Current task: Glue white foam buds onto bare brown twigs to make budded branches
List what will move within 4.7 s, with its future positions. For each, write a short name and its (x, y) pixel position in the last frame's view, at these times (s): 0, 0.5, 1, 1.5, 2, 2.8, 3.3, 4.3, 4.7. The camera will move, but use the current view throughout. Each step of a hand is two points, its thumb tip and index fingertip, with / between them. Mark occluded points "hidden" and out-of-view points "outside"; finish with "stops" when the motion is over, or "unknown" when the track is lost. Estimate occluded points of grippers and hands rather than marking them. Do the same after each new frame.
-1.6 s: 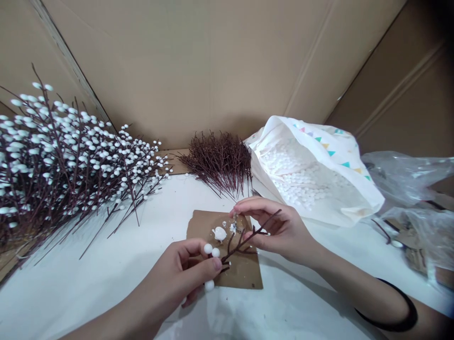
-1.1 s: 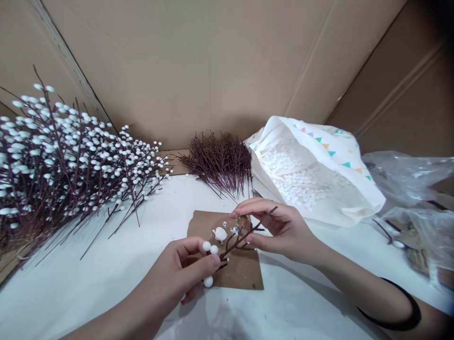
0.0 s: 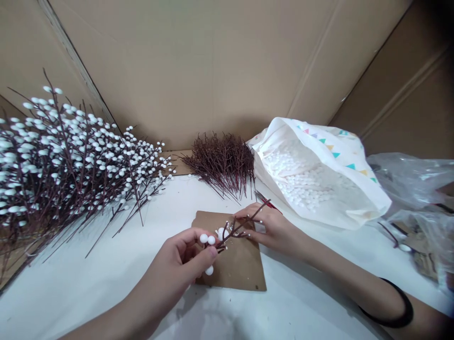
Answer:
brown twig with white buds: (215, 247) (209, 248) (205, 243) (200, 243) (205, 246) (208, 250) (208, 252) (207, 248) (209, 253)
white foam bud: hidden hidden hidden hidden (229, 247) (220, 247) (219, 246) (218, 244) (219, 257)
left hand: (224, 245)/(218, 250) (214, 242)/(211, 247) (213, 236)/(210, 245) (209, 235)/(204, 249) (218, 240)/(211, 253) (215, 246)/(213, 253) (214, 249)/(216, 252) (212, 242)/(211, 246) (217, 241)/(214, 259)
right hand: (241, 233)/(232, 221) (290, 176)/(296, 180) (302, 202)/(303, 205) (295, 197)/(298, 202) (231, 253)/(229, 250) (229, 253)/(221, 254) (231, 253)/(218, 253) (253, 245)/(242, 244) (294, 199)/(300, 203)

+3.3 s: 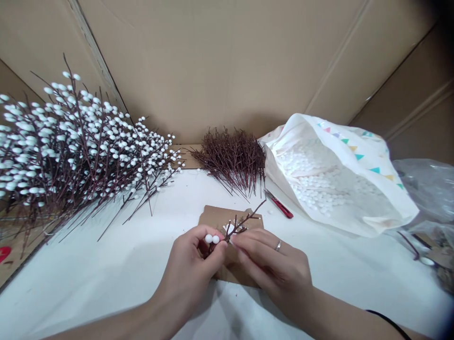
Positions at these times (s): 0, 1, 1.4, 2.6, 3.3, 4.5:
brown twig with white buds: (219, 246) (218, 242) (221, 247) (213, 246) (215, 254) (214, 254)
white foam bud: (232, 241) (229, 239) (232, 251) hidden hidden hidden
white foam bud: hidden hidden hidden (237, 244) (235, 253) (233, 256)
left hand: (225, 243)/(227, 247) (223, 237)/(222, 240) (230, 236)/(225, 253) (221, 246)/(227, 247) (225, 253)/(228, 254) (225, 252)/(228, 261)
right hand: (244, 249)/(232, 247) (268, 243)/(258, 241) (306, 200)/(313, 204) (240, 245)/(234, 248) (241, 246)/(235, 259) (237, 256)/(233, 264)

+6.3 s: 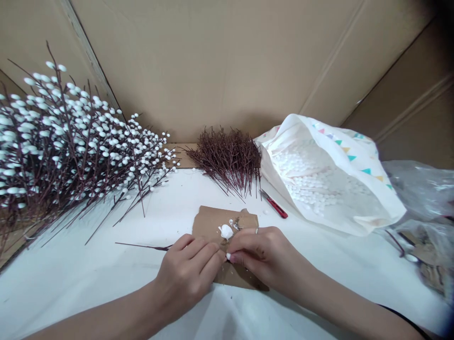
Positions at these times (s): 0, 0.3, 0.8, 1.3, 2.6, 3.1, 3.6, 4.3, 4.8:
brown twig with white buds: (206, 253) (206, 254) (207, 247) (188, 264) (201, 266) (200, 264) (200, 267) stops
white foam bud: (228, 256) (228, 256) (213, 256) hidden hidden hidden hidden hidden hidden
white foam bud: hidden hidden hidden hidden (238, 235) (234, 231) (231, 231) (229, 232) (228, 234)
left hand: (221, 256)/(225, 258) (222, 255)/(226, 258) (215, 237)/(221, 237) (224, 236)/(220, 236) (235, 234)/(231, 246) (230, 230)/(226, 242) (228, 230)/(226, 240) stops
right hand: (235, 253)/(228, 264) (234, 252)/(228, 264) (298, 206)/(292, 209) unknown

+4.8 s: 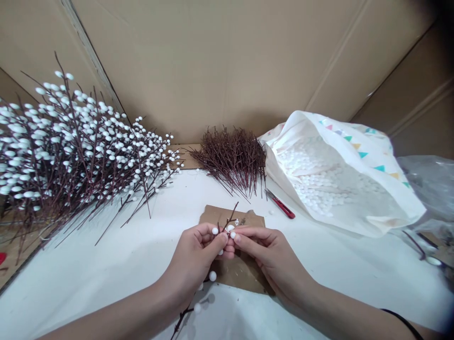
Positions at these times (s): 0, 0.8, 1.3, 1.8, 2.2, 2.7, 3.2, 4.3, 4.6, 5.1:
brown twig with white buds: (205, 271) (204, 270) (202, 270) (208, 276) (208, 280) (207, 281) (206, 282) (201, 265) (201, 269) (205, 274)
white foam bud: hidden hidden hidden (237, 233) (232, 239) (233, 244) (233, 247) (223, 231) (224, 234) (226, 245)
left hand: (231, 232)/(230, 241) (230, 233)/(224, 245) (226, 236)/(225, 241) (235, 241)/(228, 252) (234, 244)/(228, 252) (230, 248)/(225, 254) (231, 250)/(224, 257) (220, 226)/(219, 237) (226, 219)/(223, 228) (230, 226)/(229, 238)
right hand: (232, 238)/(226, 233) (316, 199)/(312, 201) (306, 192)/(310, 197) (238, 235)/(236, 237) (232, 237)/(231, 241) (231, 242)/(232, 247) (230, 247)/(231, 253) (319, 196)/(318, 201) (315, 204)/(317, 211) (260, 219)/(258, 219)

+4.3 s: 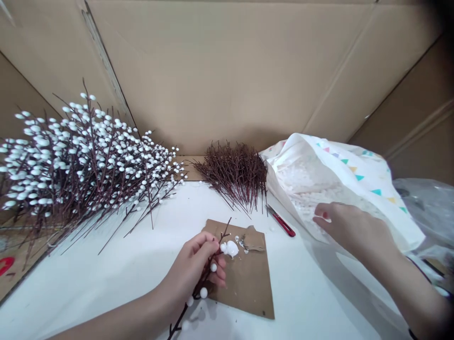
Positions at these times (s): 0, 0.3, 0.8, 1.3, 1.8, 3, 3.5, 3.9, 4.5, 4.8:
brown twig with white buds: (201, 281) (201, 286) (205, 290) (202, 293) (202, 295) (204, 299) (202, 297) stops
white foam bud: (223, 247) (225, 250) (227, 261) hidden hidden hidden hidden hidden hidden hidden
white foam bud: hidden hidden (256, 239) (239, 253) (235, 256) (233, 257) (223, 269) (223, 270) (224, 272) (224, 274)
white foam bud: hidden hidden hidden hidden hidden hidden hidden hidden (253, 238) (225, 249)
left hand: (221, 243)/(219, 253) (227, 236)/(224, 244) (230, 243)/(230, 255) (231, 253)/(226, 264) (229, 254)/(226, 267) (233, 257)/(230, 271) (226, 254)/(227, 271) (221, 256)/(227, 272) (225, 256)/(228, 273) (224, 257)/(227, 276)
right hand: (320, 216)/(318, 220) (315, 223)/(318, 231) (260, 238)/(258, 237) (238, 256)/(236, 251) (235, 262)/(232, 261) (232, 263)/(232, 262) (304, 218)/(305, 223) (318, 223)/(317, 227) (257, 237)/(256, 241) (228, 249)/(224, 255)

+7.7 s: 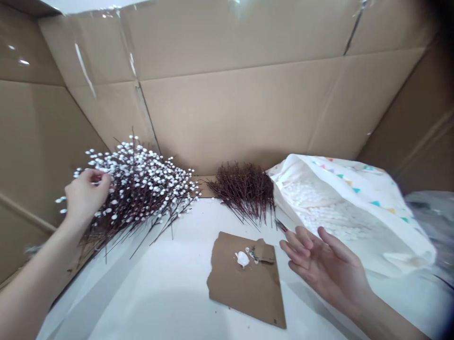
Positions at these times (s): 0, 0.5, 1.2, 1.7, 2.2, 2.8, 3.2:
bare brown twig: hidden hidden (233, 197) (222, 191) (223, 258) (234, 253) (244, 267)
left hand: (114, 177)/(114, 180) (165, 178)/(161, 173) (237, 190)/(234, 188) (222, 178)/(227, 177) (235, 260)/(223, 215) (239, 249)/(238, 249) (248, 263)/(245, 288)
right hand: (318, 227)/(318, 251) (330, 224)/(327, 245) (330, 224)/(326, 244) (330, 224)/(324, 243) (327, 226)/(321, 244) (335, 232)/(327, 258) (317, 244)/(316, 279)

